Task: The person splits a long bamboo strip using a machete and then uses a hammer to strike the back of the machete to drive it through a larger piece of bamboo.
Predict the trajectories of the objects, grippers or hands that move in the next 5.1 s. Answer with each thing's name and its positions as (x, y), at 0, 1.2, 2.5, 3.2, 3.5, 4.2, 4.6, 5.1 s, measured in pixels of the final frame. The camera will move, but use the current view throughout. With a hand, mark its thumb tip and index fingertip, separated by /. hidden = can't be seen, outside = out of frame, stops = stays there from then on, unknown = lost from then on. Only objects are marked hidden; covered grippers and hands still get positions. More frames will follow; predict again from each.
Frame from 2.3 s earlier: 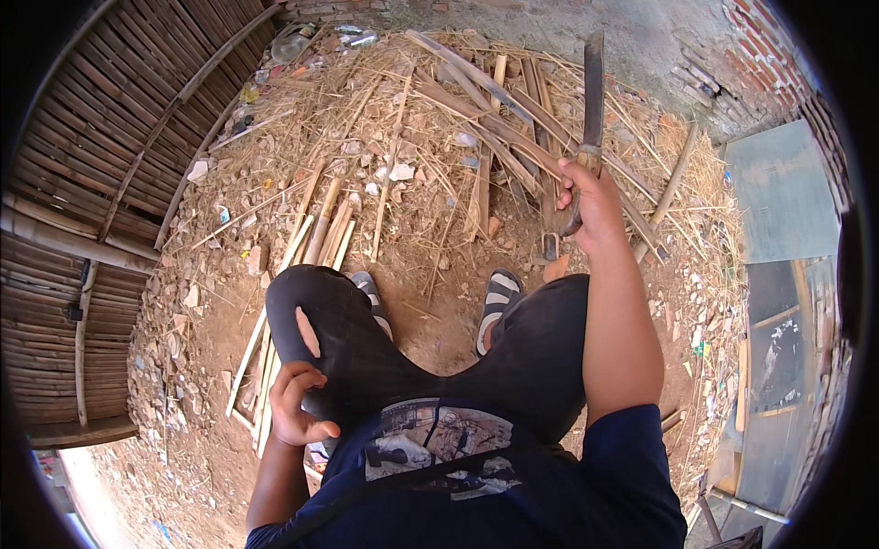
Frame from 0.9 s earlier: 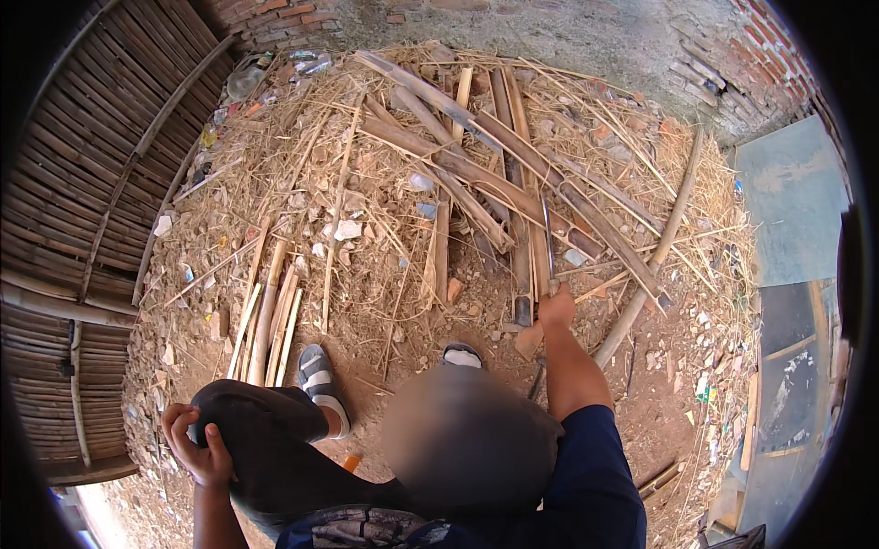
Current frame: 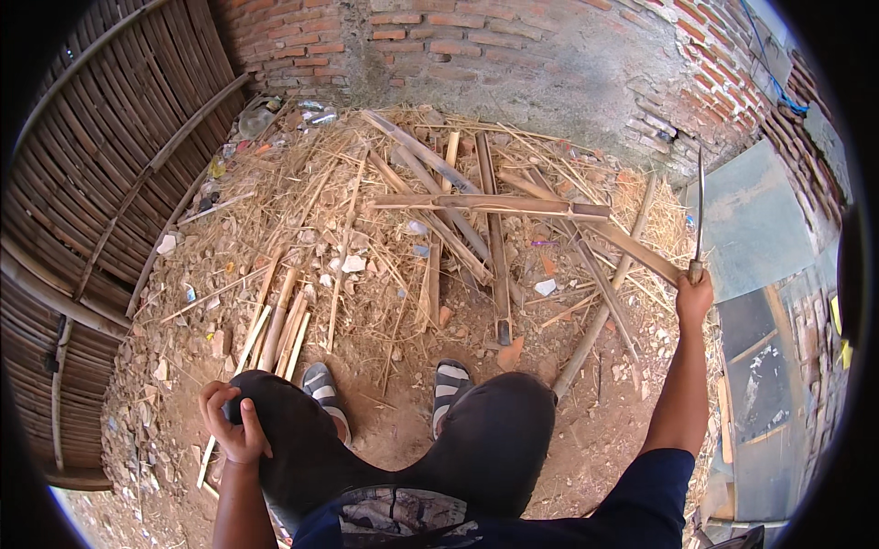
machete with wooden handle: (700, 224) outside outside (250, 58) (296, 126) (273, 148) (267, 145) (257, 146)
long half-round bamboo piece: (604, 231) (611, 291) (350, 163) (332, 178) (332, 179) (325, 192) (319, 192) (317, 194)
left hand: (246, 400)/(234, 392) (324, 380)/(304, 343) (345, 224)/(309, 195) (341, 225)/(316, 213) (343, 228)/(321, 212) (342, 232)/(317, 218) (336, 231)/(311, 217) (334, 232)/(307, 214)
right hand: (686, 275)/(693, 276) (802, 130)/(788, 75) (283, 16)/outside (304, 267)/(360, 253) (337, 276)/(371, 261) (312, 302)/(370, 187) (300, 293)/(362, 184) (287, 294)/(351, 184)

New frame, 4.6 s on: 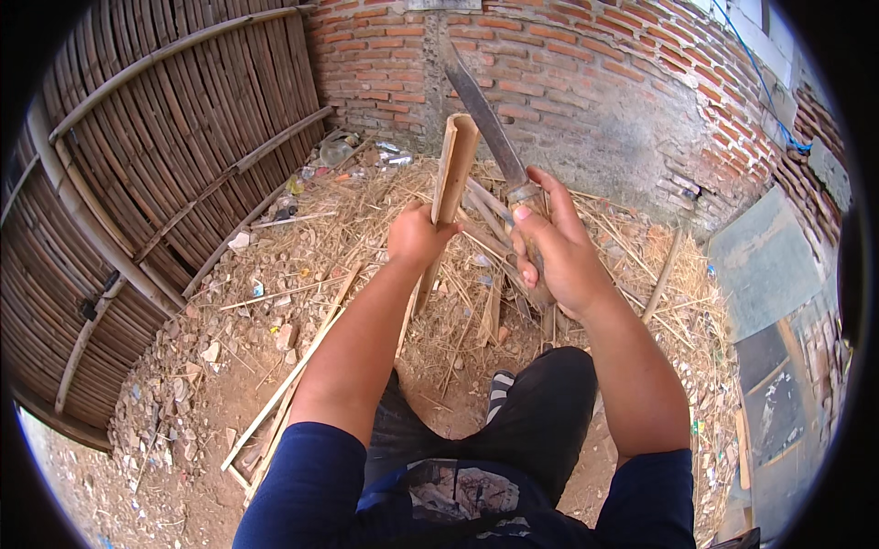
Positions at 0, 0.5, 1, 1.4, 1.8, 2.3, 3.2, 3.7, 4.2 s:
machete with wooden handle: (499, 148) (488, 148) (456, 153) (428, 168) (387, 183) (324, 209) (322, 212) (331, 215) (363, 208)
long half-round bamboo piece: (445, 202) (443, 202) (434, 201) (431, 193) (417, 229) (415, 255) (419, 243) (406, 248) (413, 248)
hammer with dark handle: hidden hidden hidden hidden hidden (560, 420) (560, 411) (587, 380) (620, 337)
left hand: (459, 228)/(437, 218) (458, 229)/(434, 215) (440, 231)/(453, 245) (430, 236)/(445, 244) (359, 253)/(380, 266) (299, 304)/(317, 289) (301, 305)/(314, 291) (305, 307)/(327, 314) (330, 290)/(342, 309)
right hand: (520, 209)/(527, 180) (504, 214)/(519, 180) (467, 235)/(504, 179) (427, 267)/(475, 192) (500, 270)/(531, 227) (596, 400)/(612, 396) (548, 440)/(552, 438) (542, 434)/(550, 435) (594, 361)/(599, 369)

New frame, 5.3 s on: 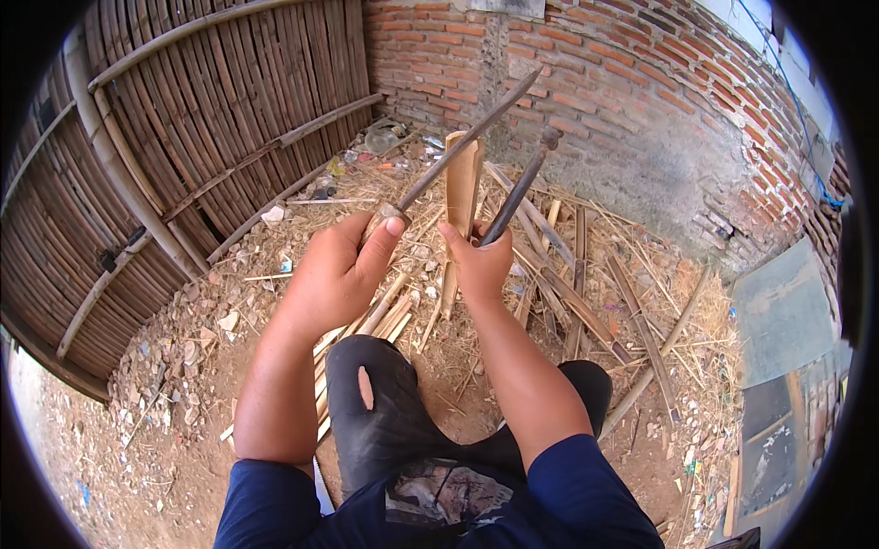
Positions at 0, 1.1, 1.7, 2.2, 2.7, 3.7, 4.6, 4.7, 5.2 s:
machete with wooden handle: (444, 162) (407, 169) (419, 180) (436, 184) (424, 178) (419, 181) (419, 180) (424, 184) (438, 191)
long half-round bamboo piece: (460, 209) (440, 244) (449, 247) (456, 250) (448, 247) (445, 245) (445, 243) (450, 244) (457, 246)
hammer with dark handle: (516, 196) (672, 94) (563, 142) (545, 168) (557, 164) (616, 115) (643, 107) (640, 109) (647, 115)
left hand: (393, 223)/(379, 254) (367, 222)/(357, 258) (380, 231)/(368, 259) (387, 239)/(374, 266) (385, 238)/(370, 272) (378, 241)/(370, 269) (377, 239)/(377, 267) (383, 241)/(380, 269) (398, 251)/(386, 283)
right hand: (453, 225)/(478, 229) (679, 161)/(676, 125) (602, 193)/(611, 167) (580, 208)/(592, 204) (589, 218)/(598, 203) (605, 182)/(613, 175) (636, 174)/(636, 183) (619, 180)/(625, 187) (623, 190)/(628, 197)

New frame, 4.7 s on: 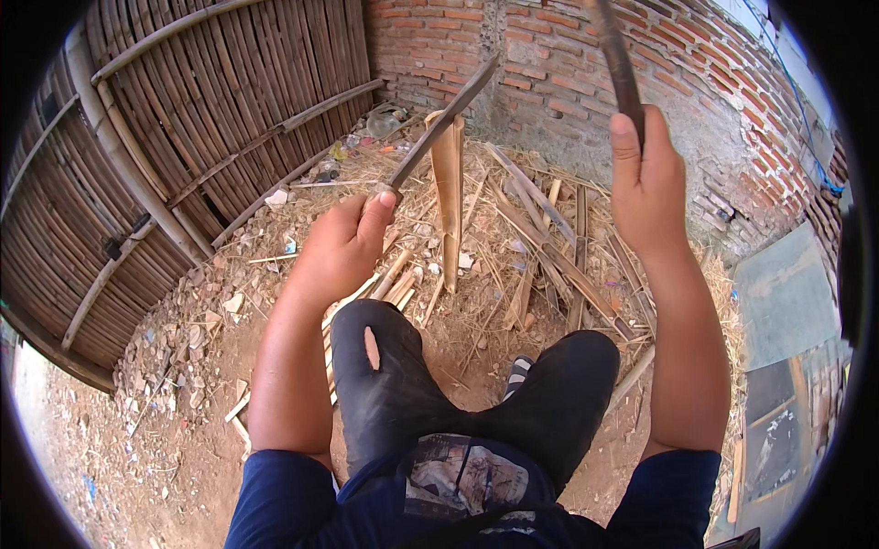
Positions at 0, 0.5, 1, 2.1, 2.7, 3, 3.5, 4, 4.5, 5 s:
machete with wooden handle: (424, 143) (438, 149) (440, 154) (433, 176) (443, 176) (449, 186) (451, 191) stops
long half-round bamboo piece: (449, 198) (456, 199) (456, 201) (452, 206) (456, 203) (464, 205) (463, 208) (469, 205) (471, 206) (464, 203)
hammer with dark handle: (621, 69) (629, 75) (634, 70) (639, 98) (690, 79) (544, 141) (538, 167) (538, 177) (538, 183) (545, 176)
left hand: (386, 193)/(383, 225) (400, 202)/(389, 238) (399, 205)/(391, 236) (401, 215)/(393, 248) (405, 226)/(388, 258) (413, 234)/(389, 262) stops
right hand: (602, 127)/(611, 139) (609, 139)/(616, 150) (621, 130)/(627, 141) (626, 145)/(611, 151) (670, 134)/(650, 141) (573, 180)/(588, 193) (562, 206)/(579, 212) (559, 212)/(581, 214) (564, 214)/(582, 221) (566, 212)/(584, 221)

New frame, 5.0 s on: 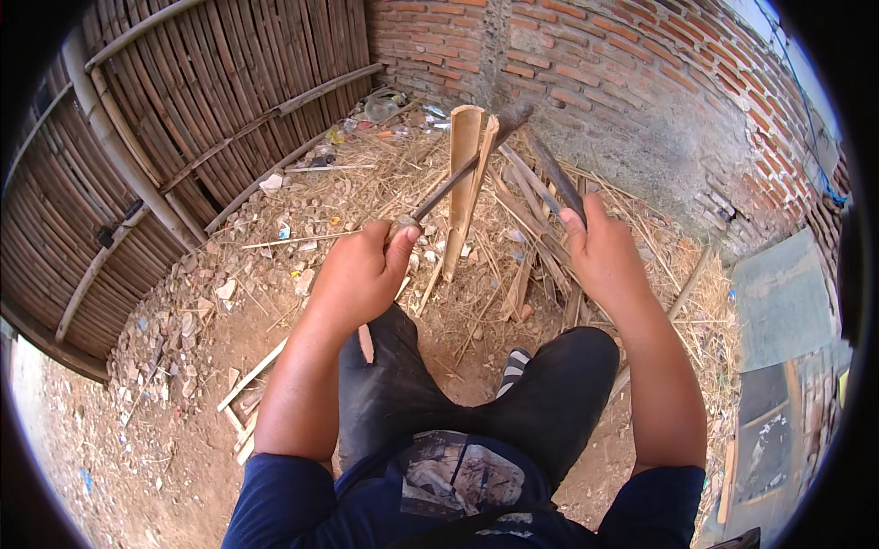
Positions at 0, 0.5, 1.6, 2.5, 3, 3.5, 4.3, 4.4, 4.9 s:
machete with wooden handle: (450, 183) (446, 178) (424, 169) (443, 186) (433, 192) (439, 198) (430, 200) (429, 200) (441, 207)
long half-round bamboo piece: (464, 191) (459, 188) (441, 176) (459, 184) (447, 184) (456, 184) (447, 178) (445, 178) (460, 178)
hammer with dark handle: (551, 165) (604, 119) (524, 230) (664, 103) (537, 168) (517, 200) (519, 182) (541, 152) (502, 207)
left hand: (411, 229)/(386, 254) (408, 226)/(385, 250) (391, 205)/(372, 225) (387, 241)/(374, 235) (376, 243)/(365, 236) (391, 249)/(373, 243) (384, 246)/(367, 241) (382, 245)/(366, 241) (390, 247)/(382, 240)
right hand: (572, 204)/(589, 214) (601, 180)/(604, 194) (548, 252)/(557, 269) (659, 160)/(632, 176) (558, 207)/(565, 226) (532, 240)/(543, 247) (536, 217)/(542, 231) (554, 197)/(554, 215) (517, 231)/(528, 239)

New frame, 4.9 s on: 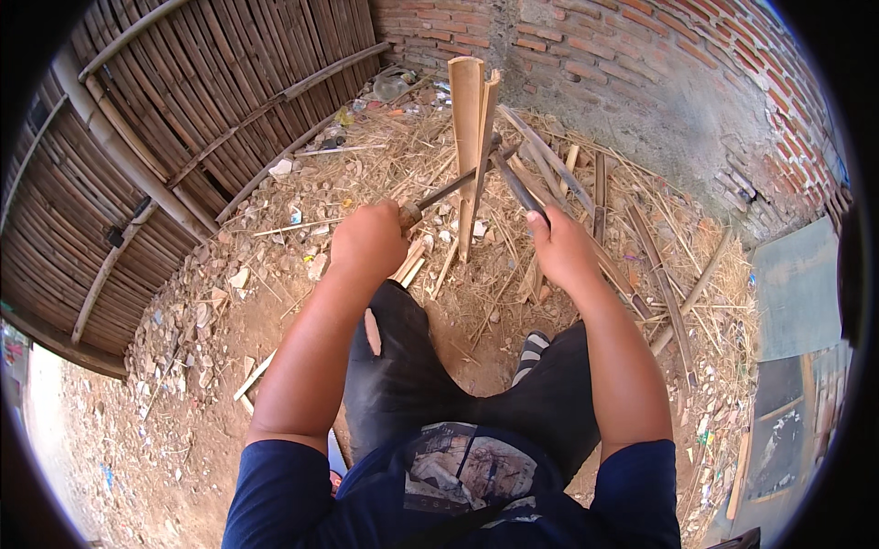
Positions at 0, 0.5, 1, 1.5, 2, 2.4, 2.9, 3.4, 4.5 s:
machete with wooden handle: (450, 187) (454, 183) (448, 182) (443, 183) (460, 185) (461, 181) (459, 173) (467, 173) (453, 172)
long half-round bamboo piece: (470, 155) (473, 147) (465, 146) (457, 146) (478, 144) (481, 139) (475, 134) (484, 132) (465, 131)
hammer with dark handle: (516, 185) (532, 175) (642, 112) (585, 111) (526, 182) (545, 171) (624, 124) (588, 143) (534, 185)
left hand: (397, 232)/(388, 224) (405, 231)/(394, 223) (404, 232)/(388, 225) (394, 232)/(384, 223) (412, 232)/(398, 224) (417, 226)/(403, 219) (413, 219)/(401, 214) (423, 219)/(409, 212) (412, 217)/(397, 212)
right hand: (533, 211)/(545, 220) (547, 212)/(559, 220) (621, 162)/(614, 163) (588, 163)/(581, 175) (536, 212)/(545, 224) (556, 203)/(562, 206) (601, 167)/(597, 170) (582, 189)/(578, 190) (555, 212)/(562, 220)

